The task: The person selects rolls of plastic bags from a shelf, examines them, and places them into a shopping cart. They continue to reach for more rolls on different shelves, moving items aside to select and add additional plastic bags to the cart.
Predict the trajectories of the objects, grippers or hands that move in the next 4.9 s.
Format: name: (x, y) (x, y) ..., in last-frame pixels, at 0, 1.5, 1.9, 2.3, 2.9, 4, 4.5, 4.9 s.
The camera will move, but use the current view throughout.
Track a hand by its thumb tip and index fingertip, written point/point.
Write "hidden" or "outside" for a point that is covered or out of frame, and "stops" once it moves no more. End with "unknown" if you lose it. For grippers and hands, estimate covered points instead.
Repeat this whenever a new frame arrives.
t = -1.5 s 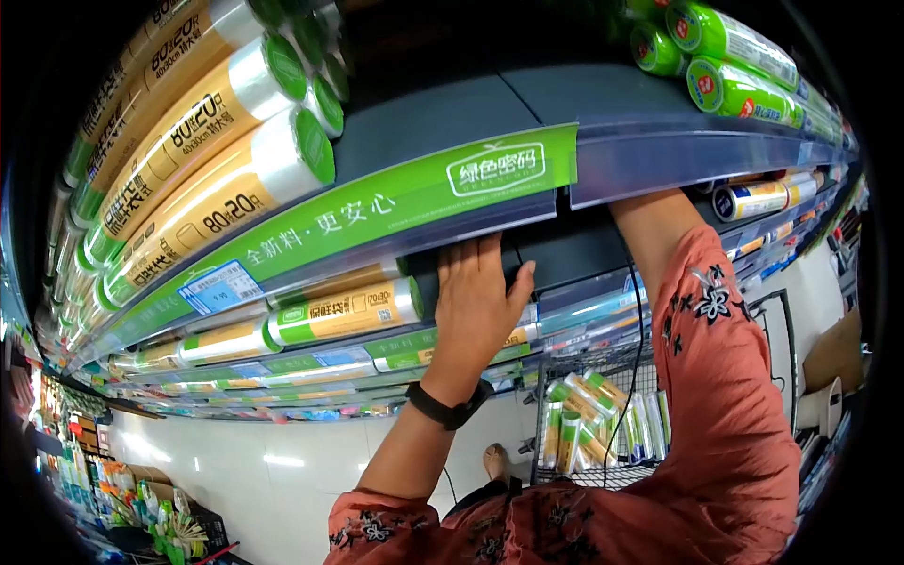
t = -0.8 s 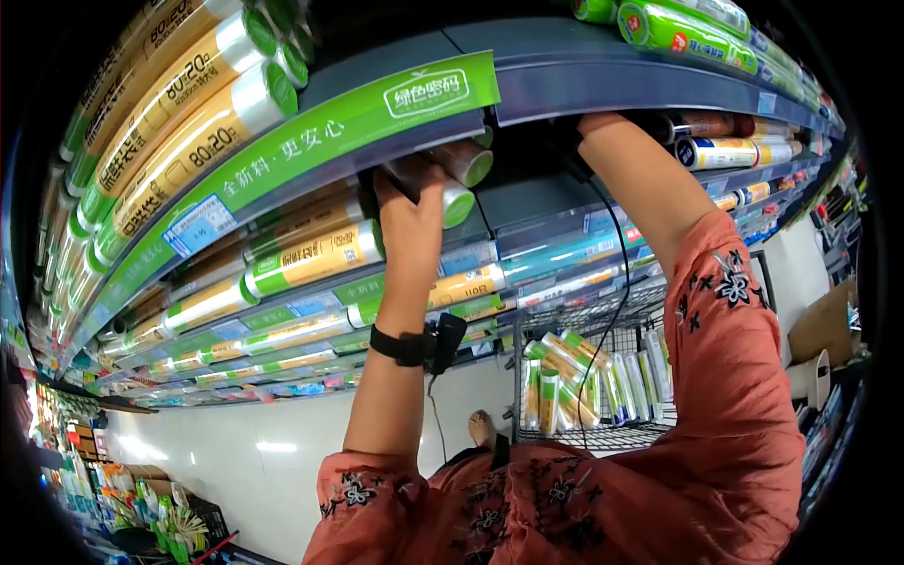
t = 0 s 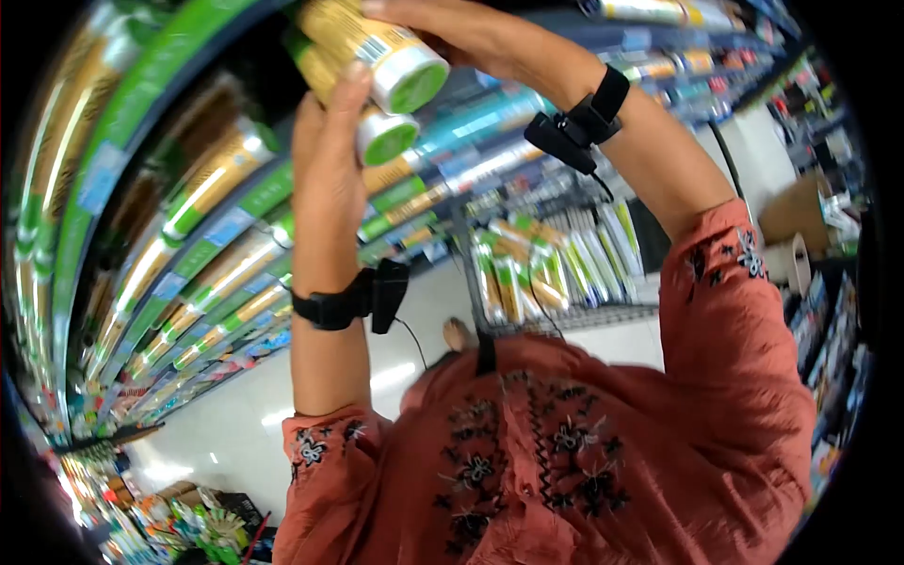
bunch of yellow-and-green plastic bag rolls: (367, 78) (532, 237) (483, 258) hidden hidden hidden hidden hidden
yellow-and-green plastic bag roll: (219, 181) (219, 181) (219, 181) (219, 181) (227, 171) (220, 173) (383, 199) (479, 205)
yellow-and-green plastic bag roll: hidden hidden hidden hidden (516, 245) (519, 233) (526, 205) (517, 206)
left hand: (354, 67)/(372, 69) (497, 227)/(488, 218) (248, 246)/(248, 230) (207, 217)/(174, 194) (213, 202)/(191, 174) (210, 204)/(192, 174) (376, 221)/(373, 198) (475, 212)/(490, 210)
right hand: (372, 19)/(380, 58) (526, 236)/(520, 235) (370, 105)/(365, 109) (293, 117)/(295, 99) (548, 201)/(544, 203) (525, 246)/(515, 254) (533, 269)/(508, 245) (517, 279)/(494, 247)

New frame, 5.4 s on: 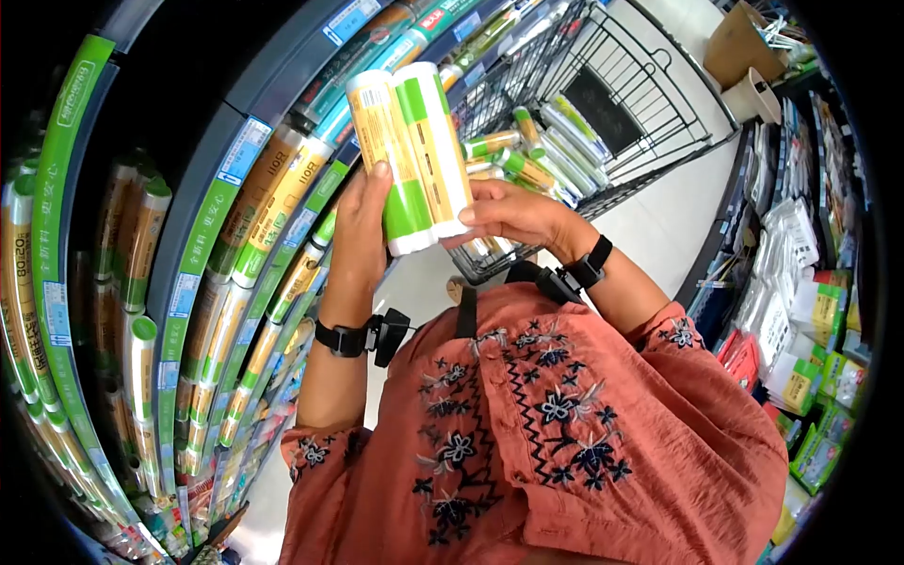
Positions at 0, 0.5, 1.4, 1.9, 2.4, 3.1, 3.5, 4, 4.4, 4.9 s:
yellow-and-green plastic bag roll: (390, 162) (422, 143) (463, 168) (498, 200) (512, 211) (534, 262) (539, 266) (542, 257) (536, 240) (539, 219)
yellow-and-green plastic bag roll: (434, 148) (464, 140) (493, 110) (475, 162) (481, 175) (505, 230) (502, 215) (502, 205) (507, 201) (514, 193)
left hand: (380, 163)/(405, 164) (423, 142)/(433, 146) (451, 200)/(436, 150) (469, 233)/(474, 175) (479, 246)/(488, 187) (499, 290)/(517, 235) (503, 301)/(518, 249) (506, 292)/(522, 239) (508, 269)/(511, 213) (516, 240)/(511, 197)
right hand: (463, 211)/(432, 202) (494, 195)/(459, 179) (556, 116)/(520, 116) (537, 145)/(504, 145) (542, 147)/(511, 161) (550, 192)/(514, 205) (568, 181)/(532, 193) (563, 174)/(536, 197) (564, 173)/(538, 187) (563, 176)/(540, 183)

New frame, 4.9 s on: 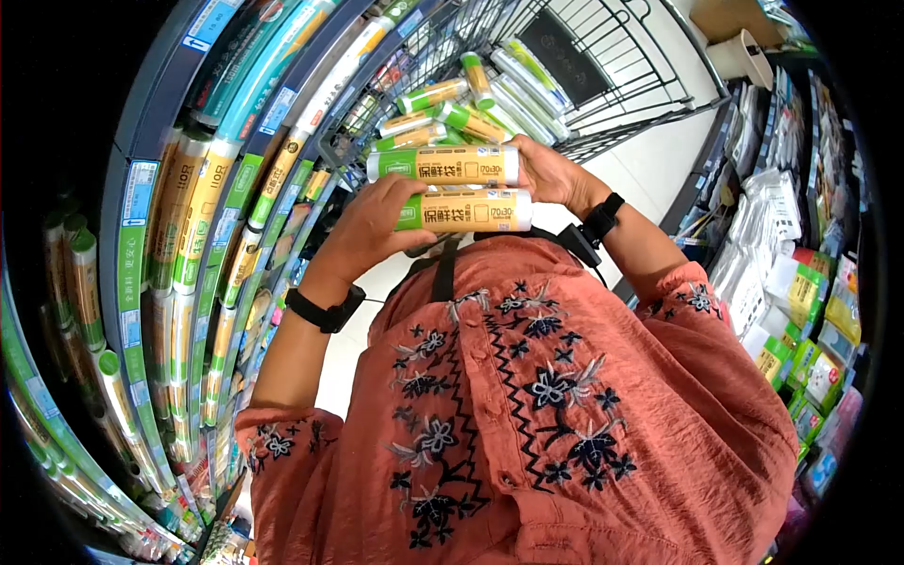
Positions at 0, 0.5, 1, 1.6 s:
yellow-and-green plastic bag roll: (458, 212) (454, 196) (410, 180) hidden
yellow-and-green plastic bag roll: (444, 165) (450, 162) (442, 140) hidden
left hand: (431, 238)/(423, 189) (430, 215)/(428, 175) (417, 181)/(423, 151) (103, 337)/(87, 338)
right hand: (499, 147)/(472, 155) (501, 144)/(473, 157) (473, 146)/(467, 144) (41, 208)/(69, 182)

